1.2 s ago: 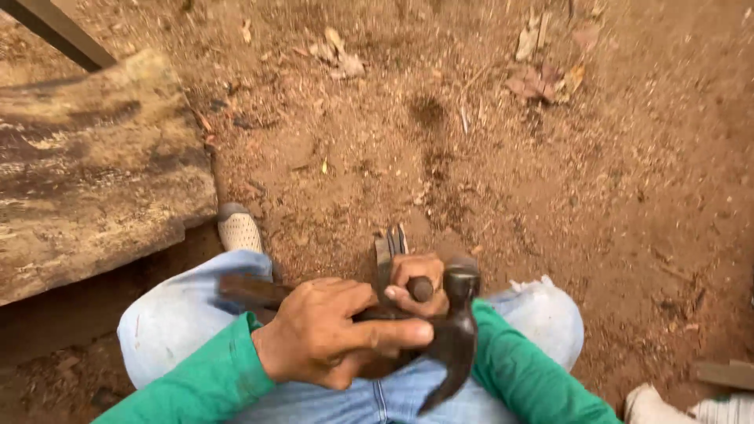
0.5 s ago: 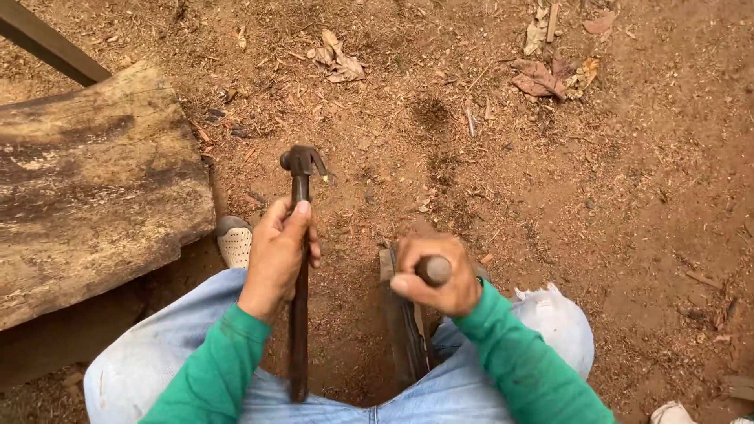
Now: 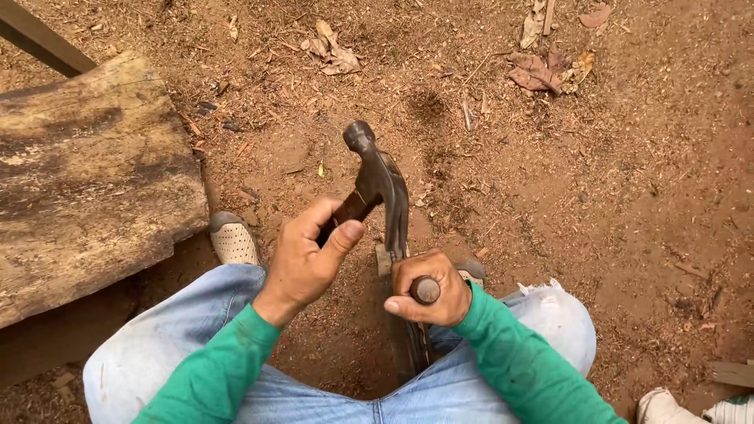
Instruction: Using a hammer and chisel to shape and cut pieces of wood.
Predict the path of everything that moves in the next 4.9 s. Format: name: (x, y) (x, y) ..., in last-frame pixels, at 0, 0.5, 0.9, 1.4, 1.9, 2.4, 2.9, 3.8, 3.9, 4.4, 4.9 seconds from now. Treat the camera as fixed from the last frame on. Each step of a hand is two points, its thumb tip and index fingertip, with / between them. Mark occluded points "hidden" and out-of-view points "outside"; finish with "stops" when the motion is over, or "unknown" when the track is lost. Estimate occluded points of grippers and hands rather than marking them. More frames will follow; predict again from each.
claw hammer with dark wooden handle: (345, 217) (354, 250) (357, 307) (333, 293) (364, 301) (357, 326) (325, 230) (325, 217) (330, 218) (345, 234) (320, 269)
chisel with round wooden handle: (424, 291) (428, 283) (425, 291) (430, 282) (434, 273) (432, 312) (424, 235) (410, 244) (407, 252) hidden hidden
left hand: (357, 222)/(350, 223) (365, 261)/(360, 248) (386, 338)/(363, 301) (398, 327)/(371, 297) (405, 354)/(391, 313) (406, 354)/(376, 322) (358, 217)/(329, 228) (357, 219)/(353, 198) (356, 221)/(352, 205) (358, 246)/(368, 191) (375, 284)/(408, 247)
right hand: (391, 306)/(414, 303) (390, 299)/(403, 278) (396, 303)/(411, 301) (400, 300)/(417, 294) (410, 320)/(424, 309) (401, 312)/(416, 302) (399, 231)/(410, 235) (386, 258)/(395, 258) (377, 263)/(395, 266) (382, 250)/(395, 256) (385, 261)/(396, 264)

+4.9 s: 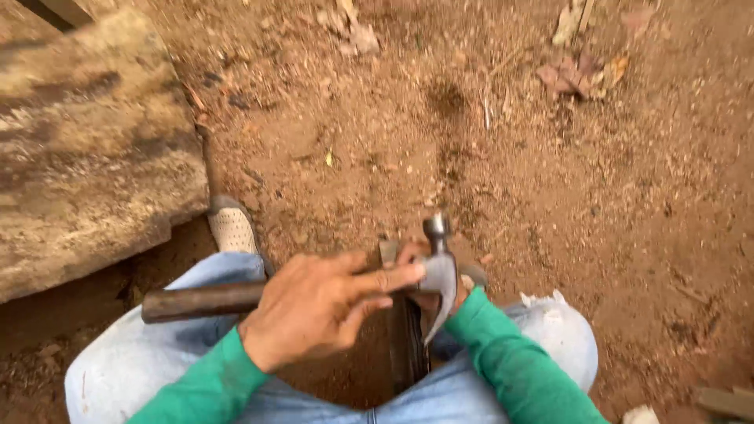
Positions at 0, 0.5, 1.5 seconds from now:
claw hammer with dark wooden handle: (324, 291) (344, 261) (345, 298)
left hand: (381, 304)/(415, 264) (362, 277)/(376, 227) (363, 315)/(381, 271)
right hand: (390, 277)/(402, 280) (388, 264)/(391, 242) (389, 291)/(392, 284)

